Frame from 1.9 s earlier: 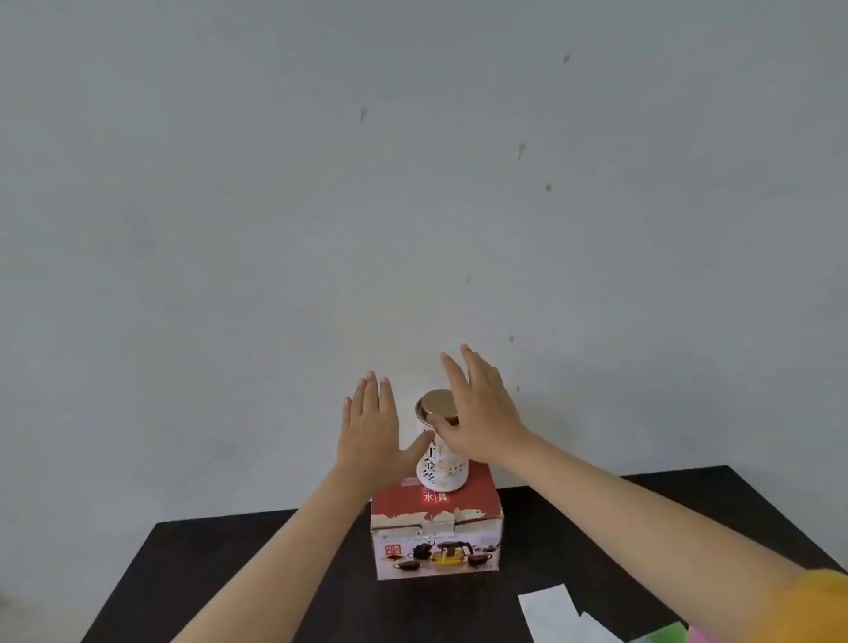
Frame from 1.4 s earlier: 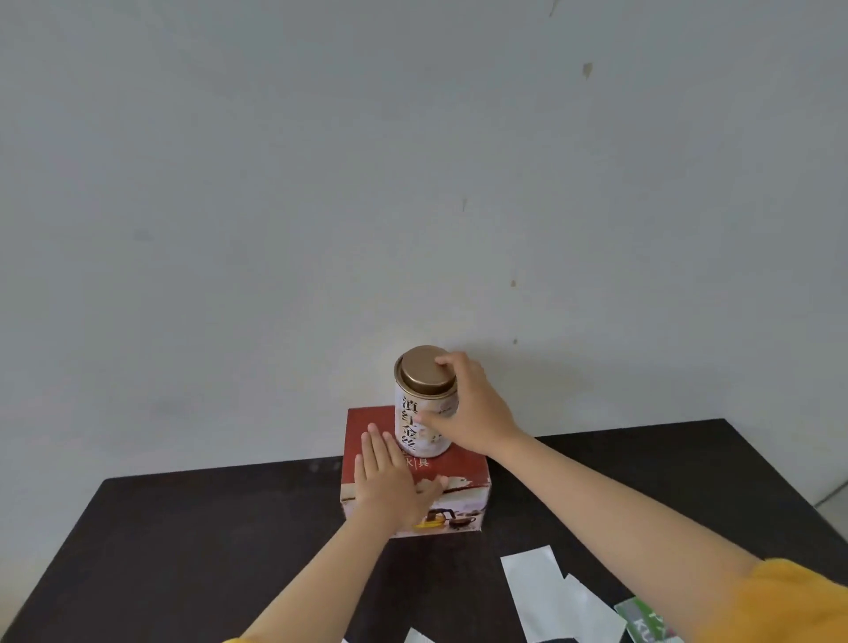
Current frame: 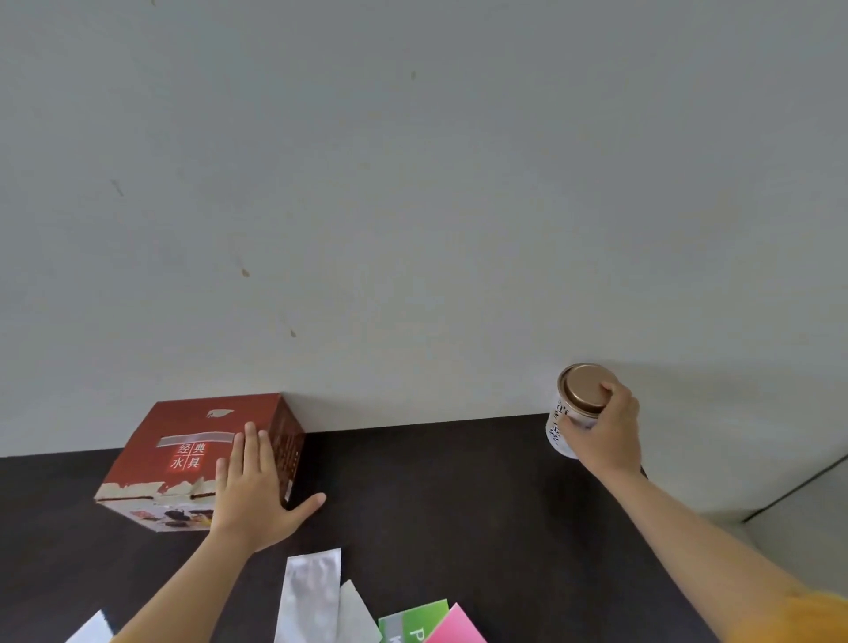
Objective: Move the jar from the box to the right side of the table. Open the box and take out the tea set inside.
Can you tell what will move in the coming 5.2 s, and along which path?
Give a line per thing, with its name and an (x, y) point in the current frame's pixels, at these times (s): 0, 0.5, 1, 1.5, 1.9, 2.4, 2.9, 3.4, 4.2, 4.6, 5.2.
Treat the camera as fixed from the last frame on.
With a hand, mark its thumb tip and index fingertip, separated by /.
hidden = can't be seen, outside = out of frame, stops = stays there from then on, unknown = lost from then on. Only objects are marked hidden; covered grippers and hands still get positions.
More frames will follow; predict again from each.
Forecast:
red cardboard tea set box: (201, 461) (201, 461) (201, 461) (203, 468) (206, 467) (206, 466) (194, 494) (144, 556) (199, 505) stops
left hand: (325, 492)/(263, 437) (317, 490)/(264, 430) (205, 505)/(204, 455) (140, 519)/(139, 461) (148, 513)/(144, 462) (162, 502)/(113, 460) (137, 543)/(97, 509) (47, 575)/(2, 527) (115, 492)/(129, 453) (103, 503)/(124, 458) (105, 503)/(124, 454)
right hand: (562, 420)/(602, 384) (544, 430)/(592, 389) (280, 498)/(311, 441) (181, 540)/(194, 481) (152, 539)/(194, 493) (187, 523)/(211, 463) (171, 555)/(209, 500) (117, 561)/(184, 502) (145, 510)/(206, 455) (135, 537)/(129, 491) (118, 507)/(129, 492)

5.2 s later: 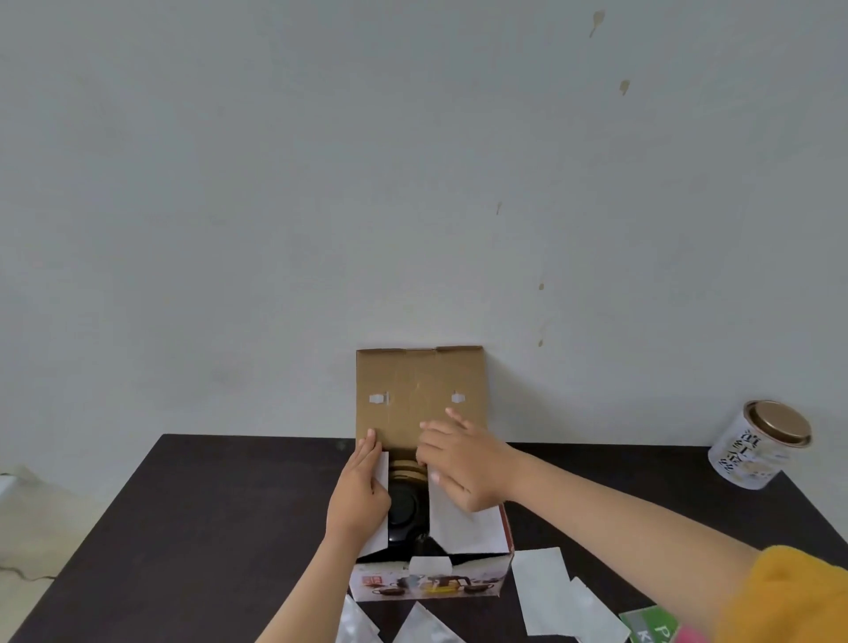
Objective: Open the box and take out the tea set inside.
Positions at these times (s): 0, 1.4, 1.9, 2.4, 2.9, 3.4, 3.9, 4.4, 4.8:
round wooden coaster: hidden (457, 515) (453, 517) (487, 472) (629, 528) (662, 482) (659, 457) (666, 467) (666, 467)
left hand: (369, 476)/(377, 434) (378, 483)/(397, 427) (433, 538)/(363, 470) (461, 573)/(390, 479) (494, 552)/(393, 477) (487, 551)/(393, 487) (486, 551)/(392, 489) (494, 550)/(394, 483) (493, 550)/(391, 477)
right hand: (435, 472)/(427, 463) (425, 531)/(471, 473) (432, 548)/(464, 478) (458, 491)/(497, 445) (603, 550)/(626, 501) (635, 498)/(652, 476) (629, 471)/(653, 442) (563, 497)/(558, 465) (451, 487)/(472, 462)

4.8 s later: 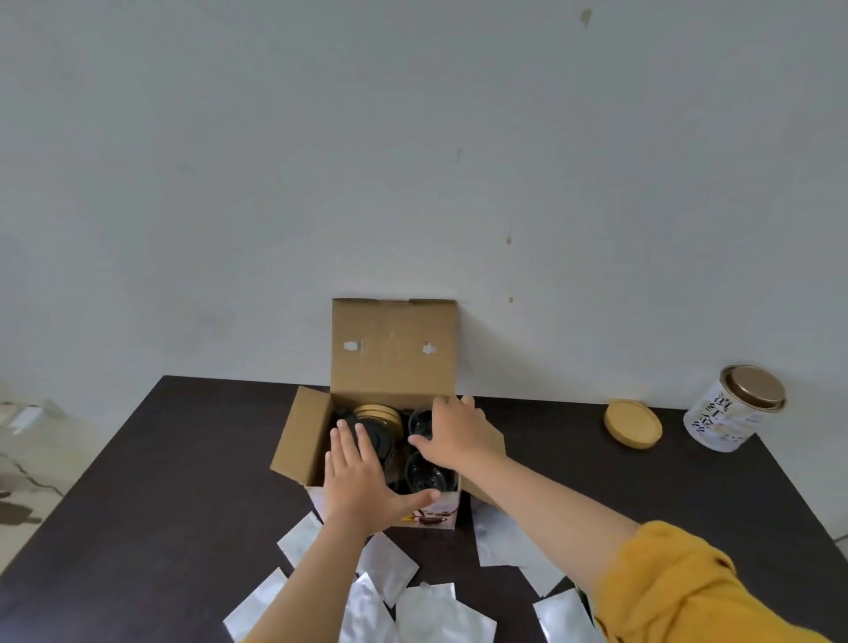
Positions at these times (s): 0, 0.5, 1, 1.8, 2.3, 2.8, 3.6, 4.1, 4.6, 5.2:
glass cup with black handle: (424, 426) (431, 401) (633, 470) (683, 447) (658, 415) (658, 409) (666, 413) stops
glass cup with black handle: (429, 475) (429, 475) (429, 475) (429, 475) (429, 475) (429, 475) (431, 456) (421, 452) (558, 449) (683, 483)
left hand: (439, 486)/(355, 419) (437, 486)/(357, 417) (445, 479)/(363, 421) (478, 468)/(377, 426) (472, 468)/(376, 424) (473, 467)/(376, 424) (428, 484)/(377, 421) (407, 486)/(376, 421) (419, 476)/(376, 416) (424, 482)/(374, 415)
right hand: (410, 430)/(435, 409) (407, 406)/(441, 375) (625, 491)/(643, 455) (677, 455)/(708, 444) (658, 424)/(674, 407) (648, 424)/(664, 402) (430, 452)/(434, 436) (401, 461)/(428, 447) (536, 460)/(564, 438) (662, 483)/(708, 485)

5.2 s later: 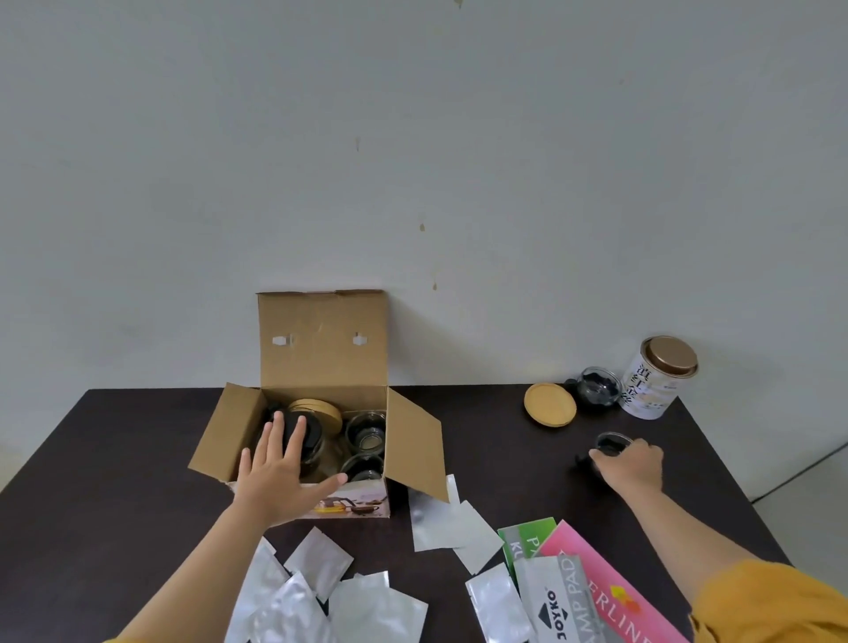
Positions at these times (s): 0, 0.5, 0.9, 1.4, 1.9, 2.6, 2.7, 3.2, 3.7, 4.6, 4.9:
glass cup with black handle: (610, 452) (608, 418) (610, 416) (615, 423) stops
glass cup with black handle: (366, 434) (366, 434) (366, 434) (366, 434) (357, 430) (355, 425) (353, 420) (460, 433) (631, 495) (674, 438) (666, 429)
right hand: (589, 454)/(632, 452) (591, 416)/(629, 417) (584, 417)/(634, 416) (427, 446)/(439, 416) (343, 442)/(350, 431) (337, 443)/(354, 392) (335, 437)/(351, 393) (446, 459)/(461, 409) (627, 517)/(630, 483) (682, 449)/(689, 433) (670, 435)/(676, 418)

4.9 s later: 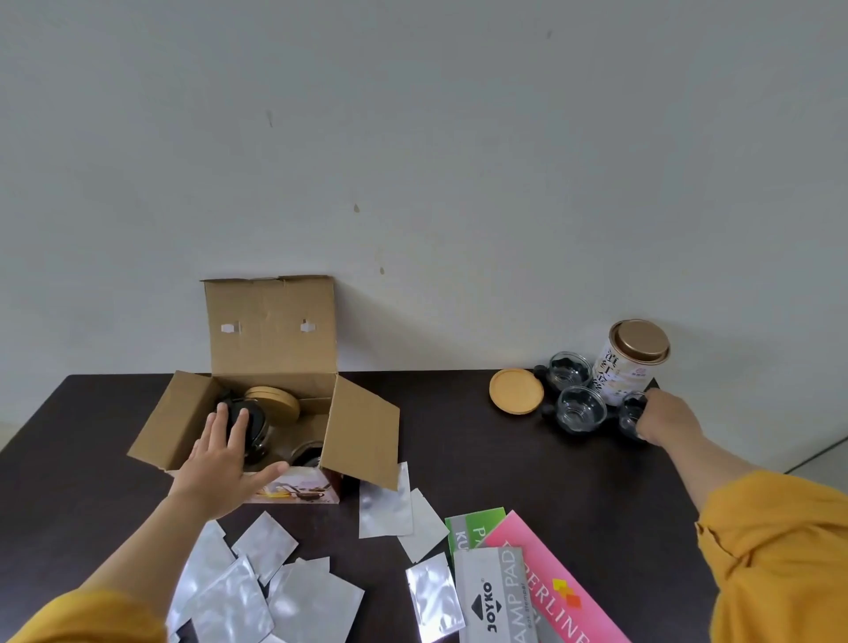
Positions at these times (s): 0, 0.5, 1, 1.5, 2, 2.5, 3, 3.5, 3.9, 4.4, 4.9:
glass cup with black handle: (307, 456) (307, 456) (307, 456) (309, 455) (299, 421) (481, 431) (589, 484) (587, 454) (583, 447) (580, 456) (580, 456)
left hand: (285, 462)/(243, 410) (285, 460)/(244, 413) (274, 466)/(241, 407) (265, 471)/(241, 404) (276, 470)/(243, 403) (281, 468)/(245, 405) (280, 467)/(245, 407) (283, 462)/(246, 412) (284, 461)/(248, 411) (273, 465)/(243, 403) (278, 467)/(243, 402)
right hand: (637, 425)/(647, 406) (624, 428)/(632, 402) (385, 413)/(387, 384) (282, 458)/(293, 446) (286, 442)/(290, 395) (454, 451)/(489, 415) (564, 498)/(603, 481) (567, 466)/(594, 454) (563, 455)/(607, 435) (394, 430)/(413, 392) (271, 397)/(283, 408)

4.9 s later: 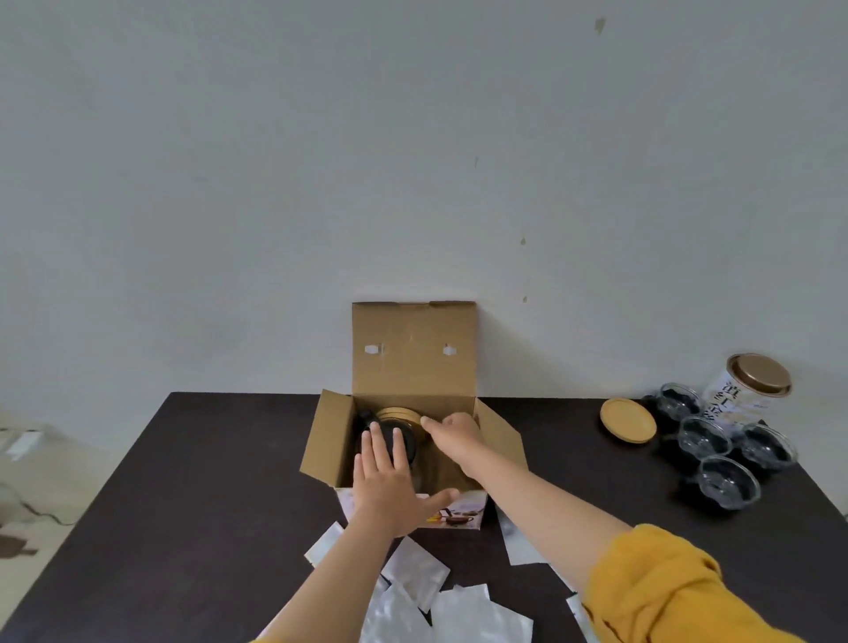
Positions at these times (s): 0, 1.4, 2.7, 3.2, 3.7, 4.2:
stack of wooden coasters: (401, 420) (559, 442) (560, 455) stops
glass teapot with black lid: (391, 447) (391, 447) (391, 447) (383, 448) (380, 445) (471, 377)
left hand: (460, 486)/(396, 422) (457, 483)/(389, 425) (459, 483)/(391, 424) (396, 497)/(332, 433) (396, 495)/(339, 426) (362, 486)/(303, 420)
right hand: (422, 417)/(430, 429) (544, 430)/(571, 445) (490, 436)/(501, 409) (377, 446)/(396, 401) (365, 470)/(391, 413) (458, 382)/(481, 356)

